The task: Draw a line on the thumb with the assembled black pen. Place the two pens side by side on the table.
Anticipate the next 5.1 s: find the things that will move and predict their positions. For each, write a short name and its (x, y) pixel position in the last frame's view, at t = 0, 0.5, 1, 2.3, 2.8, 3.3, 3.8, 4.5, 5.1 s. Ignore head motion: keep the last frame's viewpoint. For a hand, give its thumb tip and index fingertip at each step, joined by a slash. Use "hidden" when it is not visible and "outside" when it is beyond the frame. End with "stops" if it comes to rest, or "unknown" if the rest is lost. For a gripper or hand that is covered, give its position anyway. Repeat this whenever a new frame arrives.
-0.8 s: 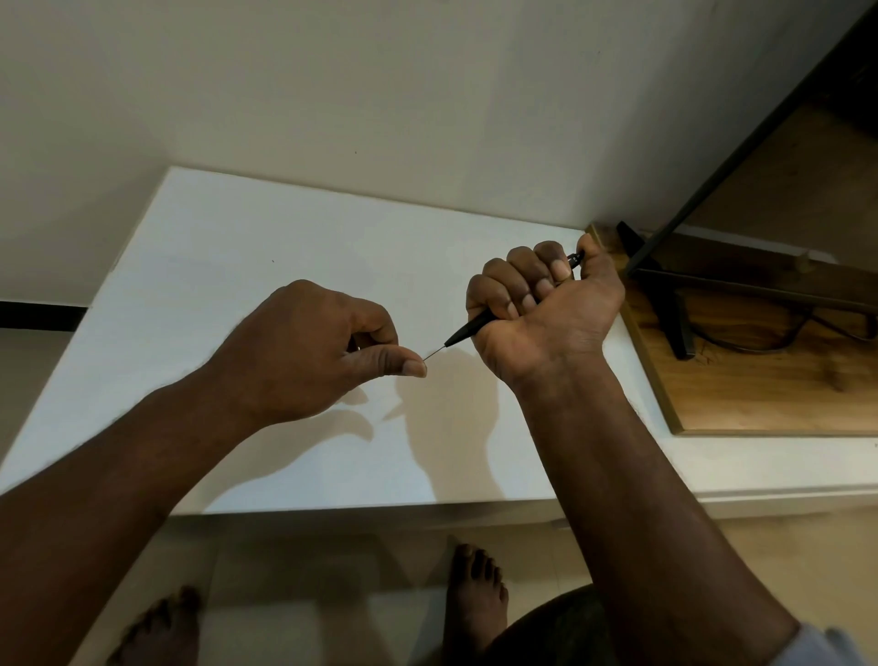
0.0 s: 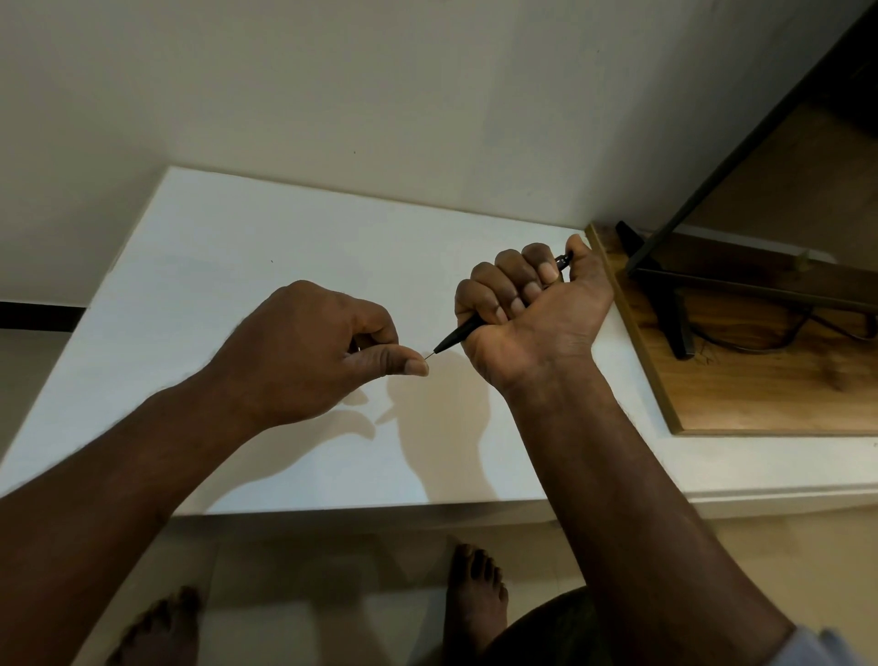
black pen: (502, 303) (498, 305) (493, 308) (503, 307) (495, 308) (435, 344) (413, 353) (408, 352) (393, 366)
small teal pen-like lead case: hidden hidden hidden hidden hidden (312, 354) (313, 350) (328, 341) (341, 343)
left hand: (429, 353)/(390, 359) (430, 352)/(391, 360) (430, 354)/(388, 361) (434, 363)/(395, 364) (436, 360)/(386, 362) (321, 329)/(317, 296) (325, 349)/(297, 332) (342, 352)/(314, 301) (354, 374)/(339, 305)
right hand: (557, 239)/(544, 285) (549, 241)/(538, 286) (546, 242)/(533, 289) (592, 232)/(538, 288) (575, 224)/(521, 278) (403, 302)/(393, 313) (405, 346)/(389, 327) (393, 328)/(403, 322) (377, 339)/(398, 329)

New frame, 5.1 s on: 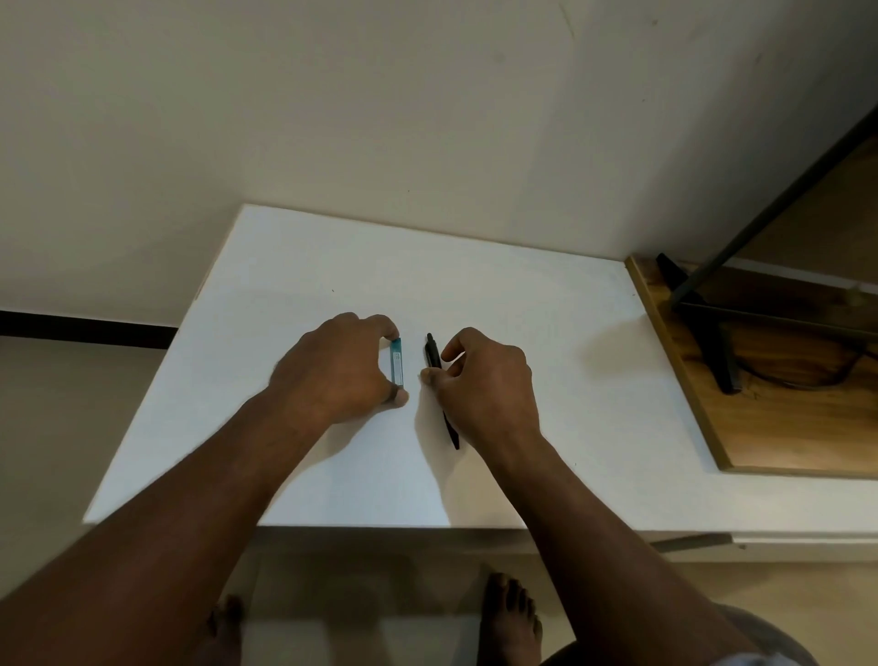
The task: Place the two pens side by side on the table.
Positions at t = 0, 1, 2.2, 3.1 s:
left hand: (409, 397)/(394, 332) (412, 387)/(397, 323) (413, 388)/(395, 314) (415, 417)/(382, 343)
right hand: (429, 365)/(448, 356) (444, 361)/(455, 349) (454, 338)/(471, 345) (436, 393)/(463, 364)

